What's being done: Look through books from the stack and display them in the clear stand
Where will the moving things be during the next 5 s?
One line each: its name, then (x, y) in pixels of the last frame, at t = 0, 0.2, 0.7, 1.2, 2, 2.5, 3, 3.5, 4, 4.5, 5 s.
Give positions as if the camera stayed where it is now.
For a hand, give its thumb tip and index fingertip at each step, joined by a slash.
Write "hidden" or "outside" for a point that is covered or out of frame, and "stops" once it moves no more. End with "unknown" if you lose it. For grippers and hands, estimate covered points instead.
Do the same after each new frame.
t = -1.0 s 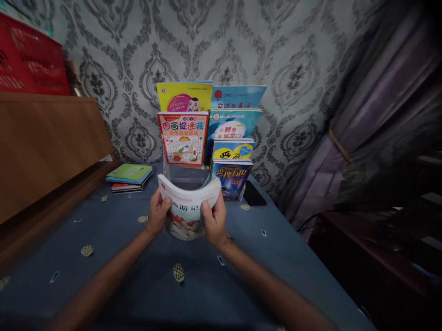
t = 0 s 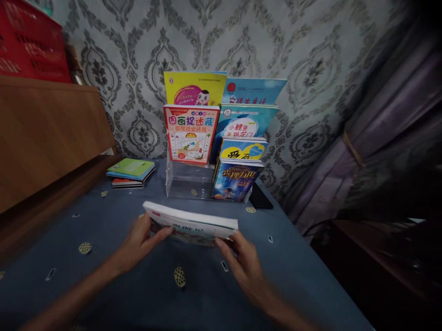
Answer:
Journey to the West (西游记) book bundle: (190, 231) (189, 234) (189, 229) (188, 229) (190, 148) (188, 152) stops
left hand: (168, 229)/(166, 220) (166, 232)/(164, 214) (166, 230)/(164, 212) (165, 228)/(162, 210) (175, 144)/(169, 131) (175, 149)/(172, 137) (173, 146)/(169, 144) (171, 142)/(170, 143) (172, 142)/(171, 141) (171, 139)/(171, 137) (172, 139)/(172, 141)
right hand: (218, 239)/(214, 238) (216, 246)/(209, 234) (213, 241)/(210, 238) (213, 240)/(210, 238) (211, 151)/(210, 141) (205, 154)/(208, 152) (205, 156)/(210, 138) (203, 153)/(212, 133) stops

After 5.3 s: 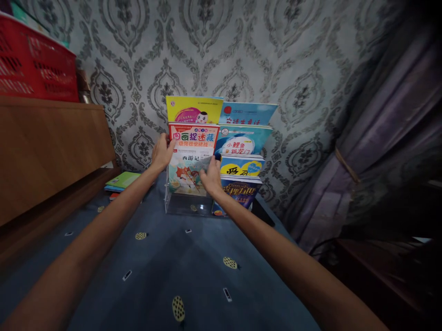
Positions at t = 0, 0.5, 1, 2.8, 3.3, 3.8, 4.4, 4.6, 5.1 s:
left hand: (175, 140)/(172, 140) (179, 139)/(169, 124) (180, 141)/(179, 128) (174, 139)/(172, 134) unknown

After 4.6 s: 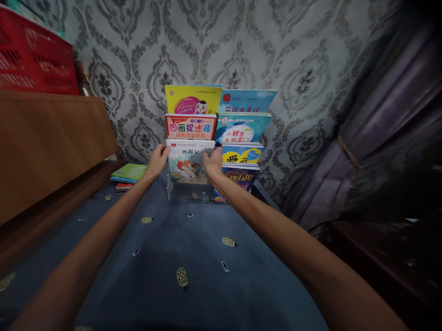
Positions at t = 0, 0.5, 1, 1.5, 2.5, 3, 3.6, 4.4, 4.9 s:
Journey to the West (西游记) book bundle: (189, 162) (190, 161) (189, 162) (190, 162) (191, 118) (194, 131) (194, 132) (190, 140) (192, 142)
left hand: (169, 144)/(169, 151) (172, 152)/(173, 158) (172, 153)/(174, 156) (173, 155)/(174, 160) (168, 116)/(167, 124) (172, 128)/(170, 136) (170, 128)/(170, 134) (169, 138)/(171, 143) (170, 131)/(172, 134)
right hand: (205, 153)/(210, 148) (207, 157)/(207, 152) (205, 170)/(210, 156) (204, 173)/(208, 159) (205, 135)/(214, 111) (206, 148)/(212, 126) (207, 144)/(210, 129) (205, 147)/(209, 129) (205, 154)/(208, 139)

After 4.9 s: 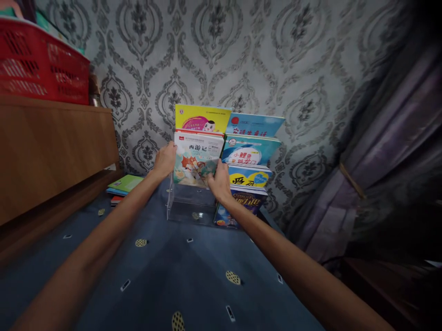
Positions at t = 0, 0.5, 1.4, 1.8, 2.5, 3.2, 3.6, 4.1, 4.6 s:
Journey to the West (西游记) book bundle: (196, 160) (199, 159) (206, 158) (206, 158) (211, 159) (219, 161) stops
left hand: (175, 147)/(176, 150) (195, 141)/(196, 128) (186, 133)/(185, 134) (185, 133)/(186, 134) (187, 136)/(187, 128) (234, 139)/(225, 133) (227, 137)/(224, 135) (227, 160)/(231, 148) (239, 164)/(228, 147)

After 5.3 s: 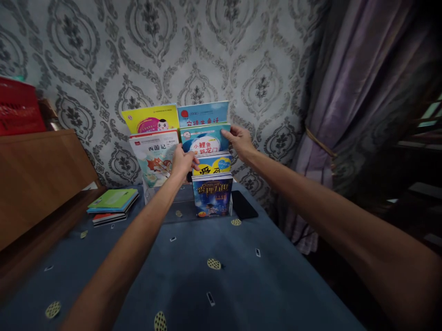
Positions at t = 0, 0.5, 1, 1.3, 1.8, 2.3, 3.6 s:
lime green book: (113, 199) (113, 199) (113, 199) (113, 199) (113, 199) (111, 200) (118, 242)
left hand: (194, 154)/(190, 145) (170, 159)/(172, 150) unknown
right hand: (220, 129)/(220, 132) (221, 130)/(222, 131) (172, 179)/(175, 163) (171, 179)/(180, 166) (169, 182)/(180, 168) (163, 250)/(158, 241) (166, 254)/(159, 250)

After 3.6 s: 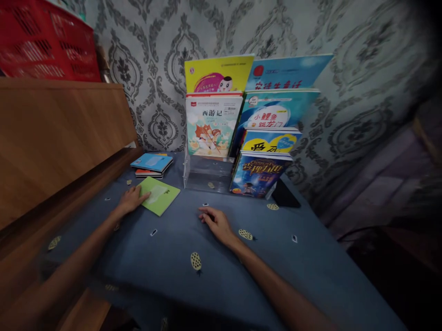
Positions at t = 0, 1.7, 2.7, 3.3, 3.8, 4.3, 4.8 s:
lime green book: (157, 195) (200, 232) stops
right hand: (203, 215)/(196, 210) (240, 214)/(239, 206) (220, 215)/(214, 201) (220, 213)/(215, 202) (214, 218)/(216, 204) (205, 218)/(201, 210) (181, 256)/(172, 247)

